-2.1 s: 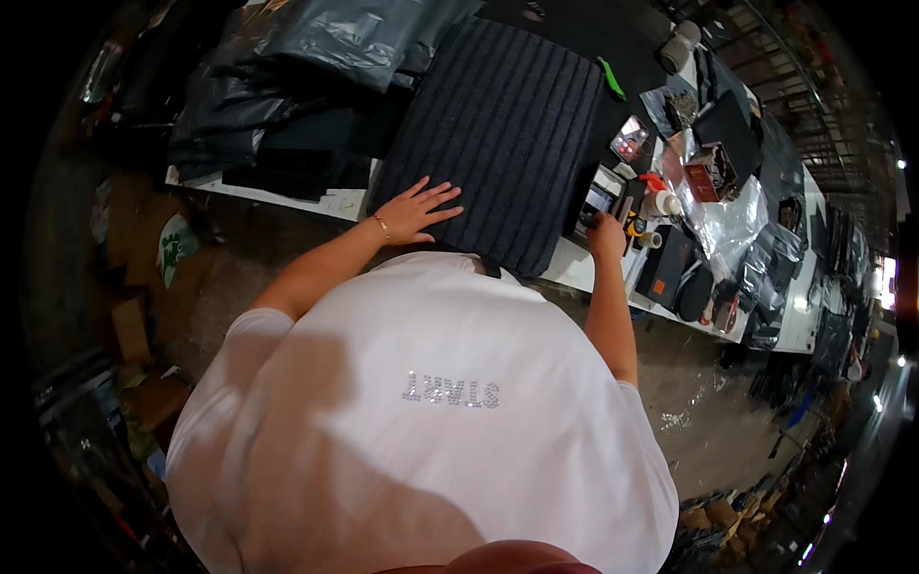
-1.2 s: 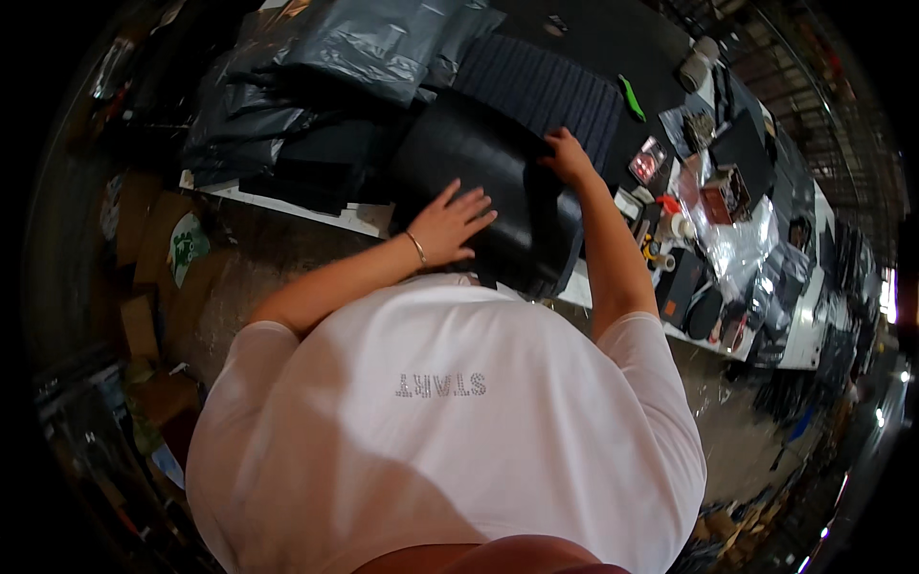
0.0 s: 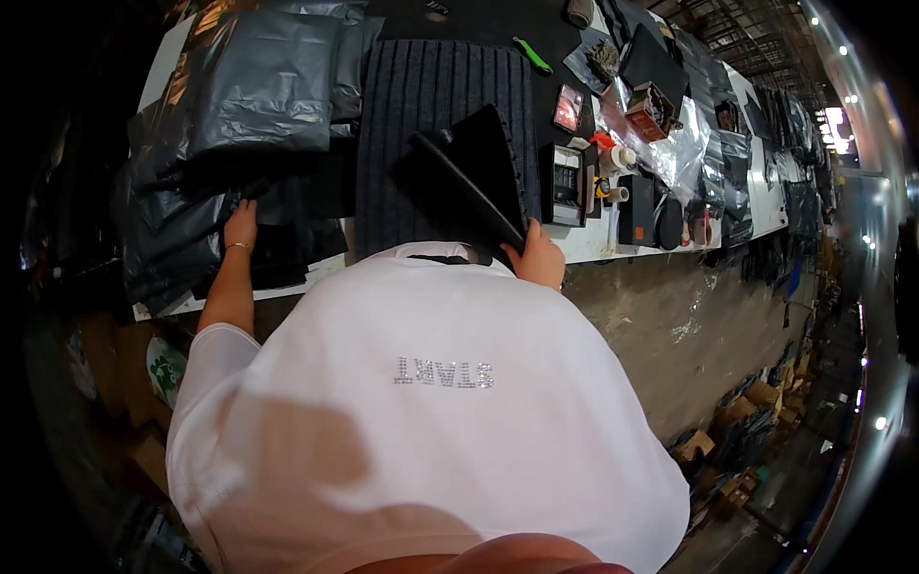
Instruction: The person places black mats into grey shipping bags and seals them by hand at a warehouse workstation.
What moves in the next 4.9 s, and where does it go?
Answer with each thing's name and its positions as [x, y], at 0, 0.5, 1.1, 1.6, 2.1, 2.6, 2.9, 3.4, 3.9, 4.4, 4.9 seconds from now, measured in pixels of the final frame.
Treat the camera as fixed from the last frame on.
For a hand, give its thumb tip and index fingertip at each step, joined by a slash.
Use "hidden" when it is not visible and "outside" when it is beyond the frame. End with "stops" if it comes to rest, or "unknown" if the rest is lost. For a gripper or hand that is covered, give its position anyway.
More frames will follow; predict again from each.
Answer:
black ribbed mat: [471, 179] [472, 170] [580, 170] [505, 209] [548, 180] [487, 209] [489, 214] [487, 191] [491, 203] [480, 191] [466, 208]
grey plastic shipping bag: [187, 237] [220, 227] [440, 132] [354, 181] [366, 195] [380, 172] [400, 209] [481, 181] [439, 102] [414, 98] [400, 104]
left hand: [247, 217]/[251, 203] [182, 157]/[193, 140] [475, 142]/[511, 120] [426, 164]/[432, 139] [430, 196]/[439, 144] [423, 198]/[454, 160] [477, 169]/[505, 138] [556, 236]/[581, 235] [419, 183]/[383, 162] [398, 184]/[381, 167] [389, 183]/[389, 195]
right hand: [506, 246]/[533, 223] [509, 233]/[535, 212] [581, 240]/[601, 232] [578, 271]/[588, 238] [592, 255]/[606, 230] [578, 254]/[581, 226] [561, 262]/[567, 232] [569, 268]/[579, 243] [548, 239]/[565, 221] [531, 223]/[542, 203] [518, 235]/[525, 209]

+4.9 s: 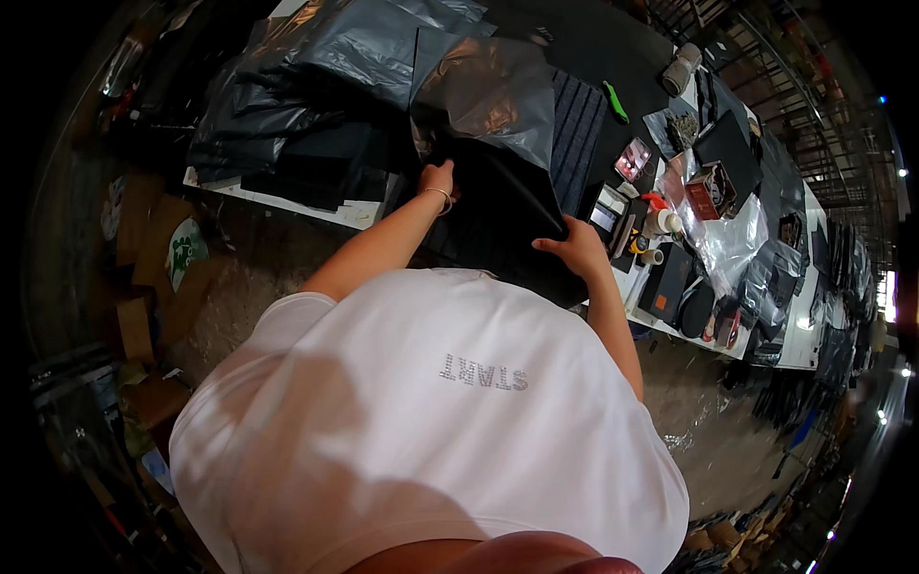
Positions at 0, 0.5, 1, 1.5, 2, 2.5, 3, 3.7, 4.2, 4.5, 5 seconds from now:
black ribbed mat: [503, 208] [504, 200] [517, 190] [495, 207] [493, 220] [510, 164] hidden hidden hidden hidden hidden
grey plastic shipping bag: [484, 100] [484, 97] [502, 96] [497, 105] [522, 123] [538, 112] [519, 157] [520, 172] [519, 160] [515, 172] [518, 153]
left hand: [447, 163]/[444, 176] [442, 172]/[434, 188] [465, 147]/[462, 151] [433, 165]/[437, 169] [424, 198]/[423, 196] [445, 160]/[441, 167] [428, 228]/[429, 227] [415, 240]/[421, 226] [428, 212]/[461, 202] [431, 183]/[425, 169] [474, 164]/[453, 151]
right hand: [536, 244]/[554, 227] [537, 242]/[562, 228] [538, 205]/[544, 202] [569, 192]/[580, 190] [557, 236]/[560, 237] [580, 211]/[579, 220] [520, 240]/[528, 237] [558, 350]/[560, 351] [566, 263]/[550, 242] [548, 246]/[554, 250] [584, 255]/[590, 243]

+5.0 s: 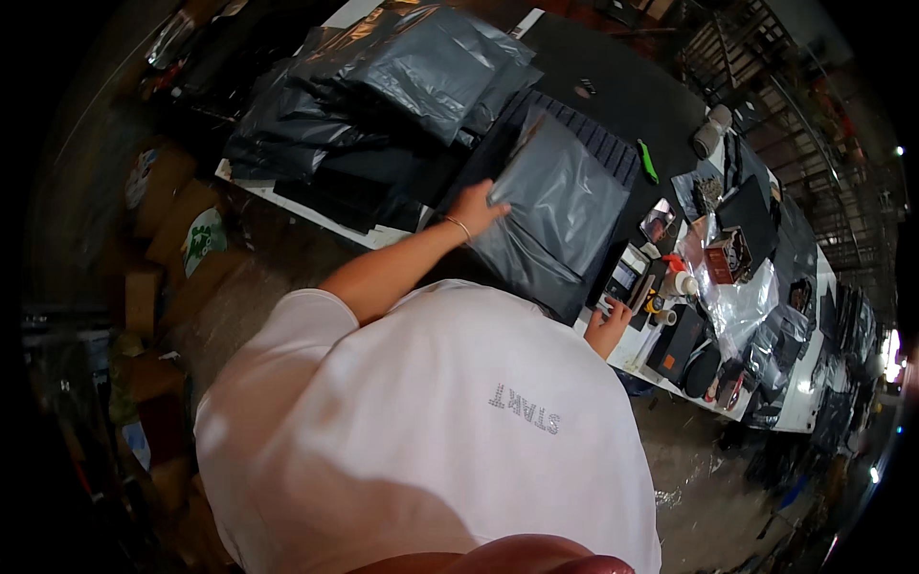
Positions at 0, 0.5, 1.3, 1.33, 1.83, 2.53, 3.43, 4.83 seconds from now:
grey plastic shipping bag: [553, 204] [422, 59] stops
black ribbed mat: [582, 136] [582, 136] [536, 208] [535, 210] [498, 246] [499, 239] [527, 229] [607, 286]
grey plastic shipping bag: hidden hidden hidden hidden hidden hidden [278, 146] [485, 133]
left hand: [509, 209]/[490, 193] [451, 104]/[454, 86] [472, 278]/[483, 264] [476, 274]/[483, 263] [493, 260]/[507, 242] [503, 282]/[507, 258] [381, 140]/[379, 139] [540, 179]/[560, 177]
right hand: [601, 310]/[608, 299] [629, 300]/[630, 286] [594, 259]/[608, 239] [581, 262]/[596, 238] [555, 248]/[560, 231] [528, 302]/[559, 246] [543, 313]/[573, 298] [590, 356]/[617, 345]

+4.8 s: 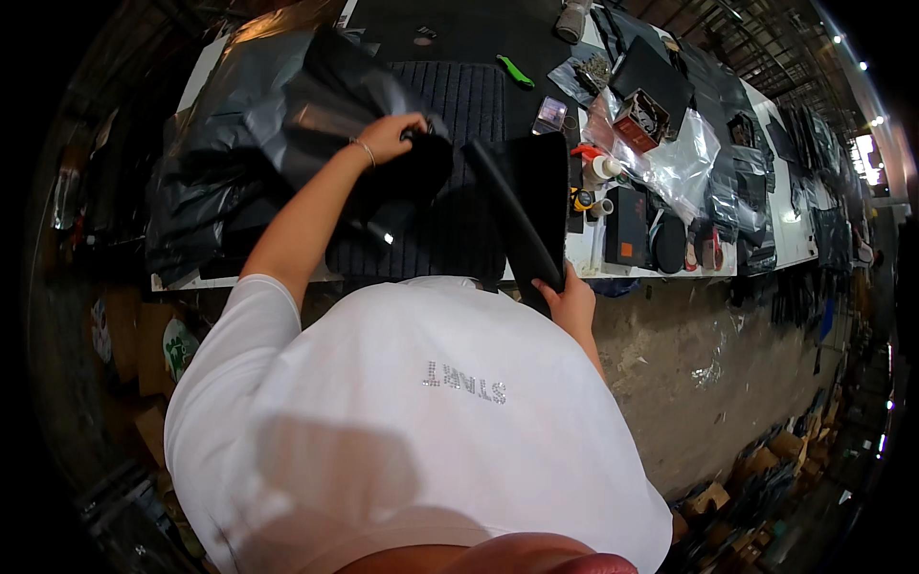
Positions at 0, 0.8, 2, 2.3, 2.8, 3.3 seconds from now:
black ribbed mat: [524, 208] [417, 222] [420, 225] hidden hidden hidden
grey plastic shipping bag: [337, 129] [340, 139] [417, 123] [424, 165] [425, 138] [422, 124]
left hand: [408, 142]/[426, 131] [356, 177]/[377, 160] [346, 202]/[353, 187] [353, 265]/[352, 255] [340, 232]/[342, 209] [418, 146]/[428, 116]
right hand: [536, 283]/[561, 260] [492, 259]/[503, 233] [490, 199]/[500, 190] [493, 258]/[497, 260] [501, 212]/[500, 215] [545, 143]/[575, 148]

